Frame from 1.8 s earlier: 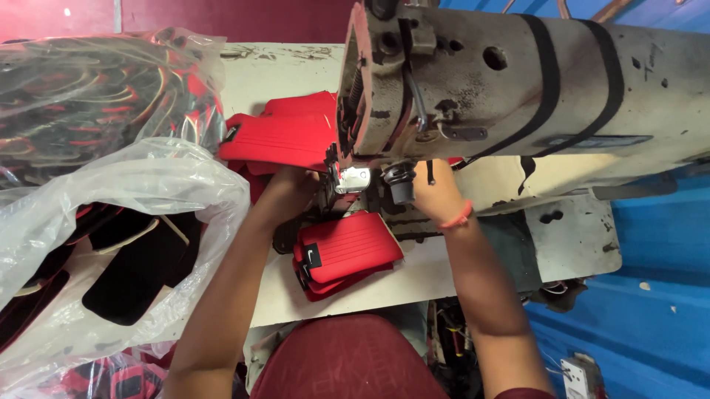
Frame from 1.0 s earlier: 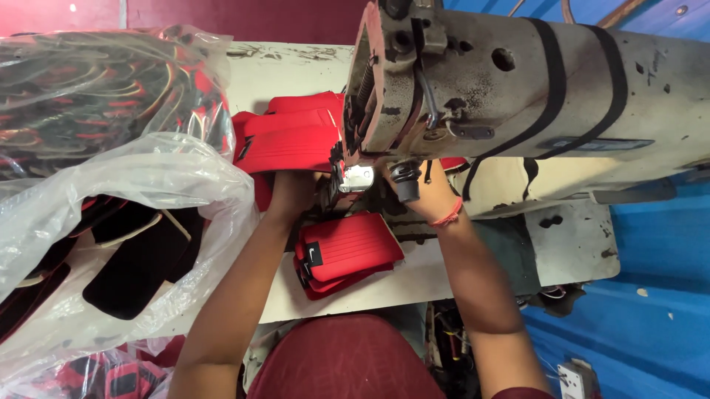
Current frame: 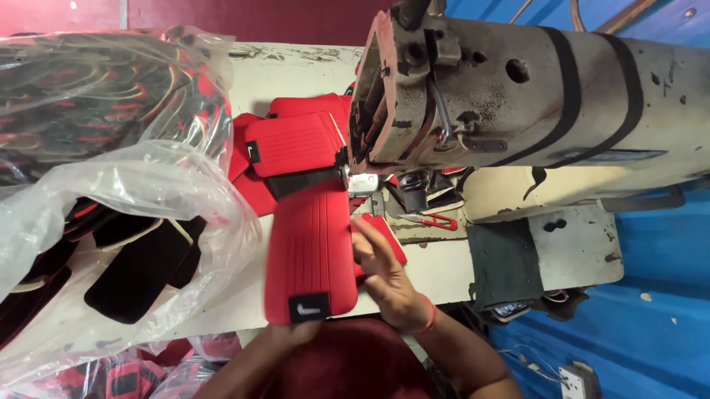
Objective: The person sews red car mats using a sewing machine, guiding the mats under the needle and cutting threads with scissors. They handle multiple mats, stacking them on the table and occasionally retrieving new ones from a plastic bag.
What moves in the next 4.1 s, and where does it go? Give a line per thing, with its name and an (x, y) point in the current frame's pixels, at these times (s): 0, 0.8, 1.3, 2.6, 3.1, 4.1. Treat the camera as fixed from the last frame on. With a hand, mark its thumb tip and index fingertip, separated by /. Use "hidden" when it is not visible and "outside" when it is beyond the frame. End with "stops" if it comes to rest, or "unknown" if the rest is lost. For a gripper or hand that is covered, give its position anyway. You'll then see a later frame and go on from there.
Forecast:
red ribbed mat with black logo tag: (312, 255) (284, 214) (329, 243) (376, 221) (394, 217) (388, 193)
left hand: (320, 299)/(320, 266) (313, 275)/(318, 255) (314, 226)/(304, 196) (336, 214)/(337, 192) (348, 215)/(345, 187) (336, 183)/(335, 164)
right hand: (363, 278)/(356, 223) (317, 267)/(304, 230) (365, 259)/(365, 233) (424, 219)/(426, 187) (430, 234)/(450, 195) (428, 198)/(442, 160)

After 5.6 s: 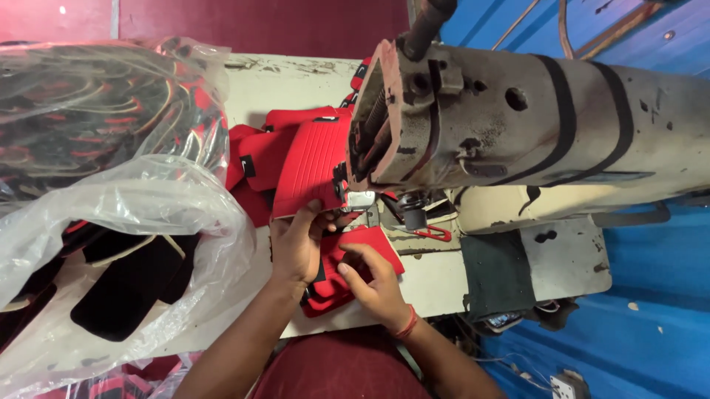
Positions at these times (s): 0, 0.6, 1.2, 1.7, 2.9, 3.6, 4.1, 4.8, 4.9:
red ribbed mat with black logo tag: (311, 168) (306, 168) (292, 227) (283, 227) (281, 222) (282, 222) (278, 196) (272, 173) (274, 171)
left hand: (314, 204)/(319, 199) (308, 201)/(313, 200) (321, 251)/(315, 229) (314, 249)/(303, 217) (312, 242)/(303, 215) (305, 239)/(295, 213) (301, 209)/(289, 186) (295, 181)/(284, 161) (290, 180)/(279, 159)
right hand: (342, 268)/(343, 248) (338, 266)/(337, 254) (342, 270)/(337, 256) (425, 147)/(431, 130) (435, 162)/(440, 148) (353, 272)/(356, 253) (348, 272)/(349, 255) stops

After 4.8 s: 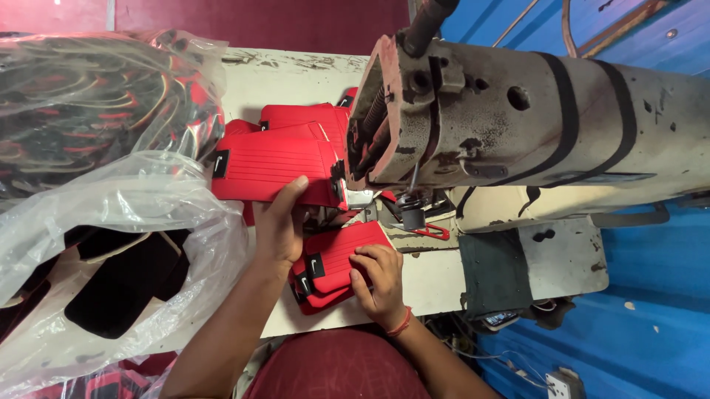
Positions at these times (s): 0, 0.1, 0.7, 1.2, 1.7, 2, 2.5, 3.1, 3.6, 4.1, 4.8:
red ribbed mat with black logo tag: (277, 173) (279, 170) (279, 167) (279, 165) (278, 162) (313, 254) (336, 249) (391, 241) (394, 231) (387, 209) (364, 193)
left hand: (301, 181)/(289, 160) (295, 181)/(284, 158) (276, 175)/(262, 152) (256, 177)/(233, 146) (203, 180)/(219, 155) (276, 355)/(270, 304) (312, 218)/(310, 205) (341, 244)/(340, 237) (337, 227)/(336, 218) (334, 200)/(331, 195) (324, 173)/(324, 162)
right hand: (353, 271)/(353, 257) (353, 271)/(353, 258) (354, 271)/(353, 256) (353, 271)/(353, 257) (359, 275)/(361, 262) (377, 311)/(361, 274) (380, 289)/(381, 247) (424, 271)/(447, 227) (429, 249)/(453, 205) (429, 215)/(442, 178) (429, 206)/(426, 204)

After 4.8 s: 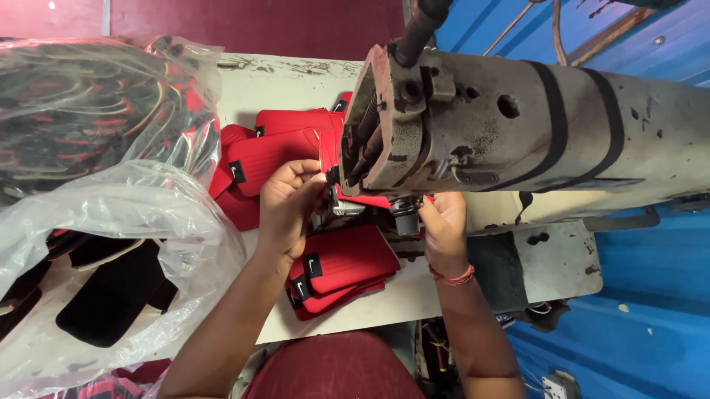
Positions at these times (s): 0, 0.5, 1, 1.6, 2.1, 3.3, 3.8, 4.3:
red ribbed mat with black logo tag: (361, 197) (301, 168) (305, 170) (307, 176) (305, 163) (288, 227) (291, 216) (282, 193)
left hand: (321, 178)/(321, 167) (314, 205)/(316, 191) (314, 206)/(315, 194) (279, 202)/(297, 203) (277, 173)/(290, 159) (305, 248)/(300, 231) (313, 233)/(297, 209) (306, 207)/(293, 184)
right hand: (425, 210)/(422, 208) (384, 243)/(403, 211) (335, 281)/(335, 262) (334, 280)/(334, 265) (336, 279)/(335, 264) (333, 277)/(335, 264) (335, 276)/(333, 263) (533, 227)/(555, 223)

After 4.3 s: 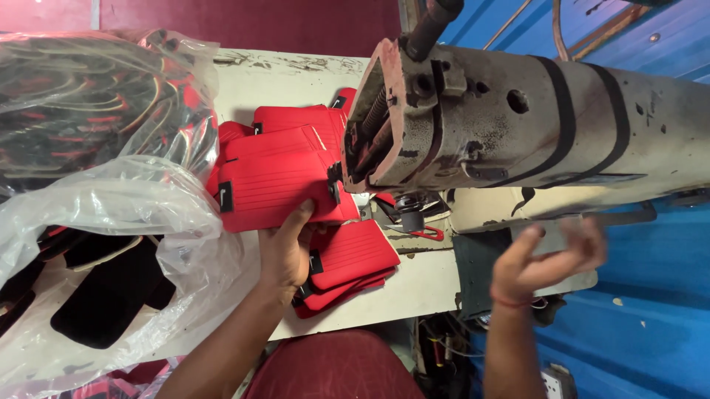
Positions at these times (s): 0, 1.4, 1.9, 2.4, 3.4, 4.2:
red ribbed mat with black logo tag: (283, 191) (286, 160) (307, 97) (316, 117) stops
red ribbed mat with black logo tag: (353, 254) (353, 254) (353, 254) (353, 254) (285, 273) (268, 185)
left hand: (307, 205)/(294, 182) (326, 187)/(327, 180) (320, 137)/(315, 121) (313, 158)/(292, 126) (342, 297)/(340, 276) (311, 211)/(316, 202)
right hand: (534, 226)/(555, 222) (709, 206)/(696, 168) unknown

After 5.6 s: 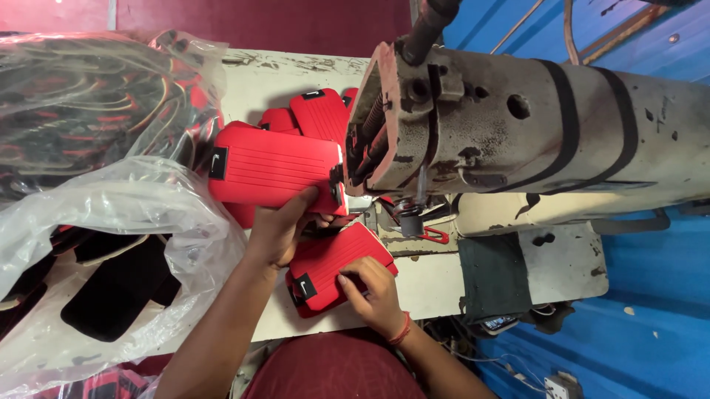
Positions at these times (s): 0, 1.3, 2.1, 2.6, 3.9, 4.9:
red ribbed mat with black logo tag: (277, 170) (270, 159) (267, 156) (278, 165) (277, 171) (311, 259)
red-handled thread scissors: (430, 235) (410, 207) (402, 192) (467, 240) (425, 247) (433, 257)
left hand: (312, 190)/(319, 187) (325, 185)/(327, 174) (331, 178)/(334, 166) (320, 160)/(335, 140) (265, 190)/(261, 174) (273, 224)/(274, 207)
right hand: (341, 279)/(344, 274) (409, 213)/(411, 194) (408, 199)/(407, 193) (456, 246)/(466, 222) (419, 247)/(429, 231) (348, 310)/(355, 259)

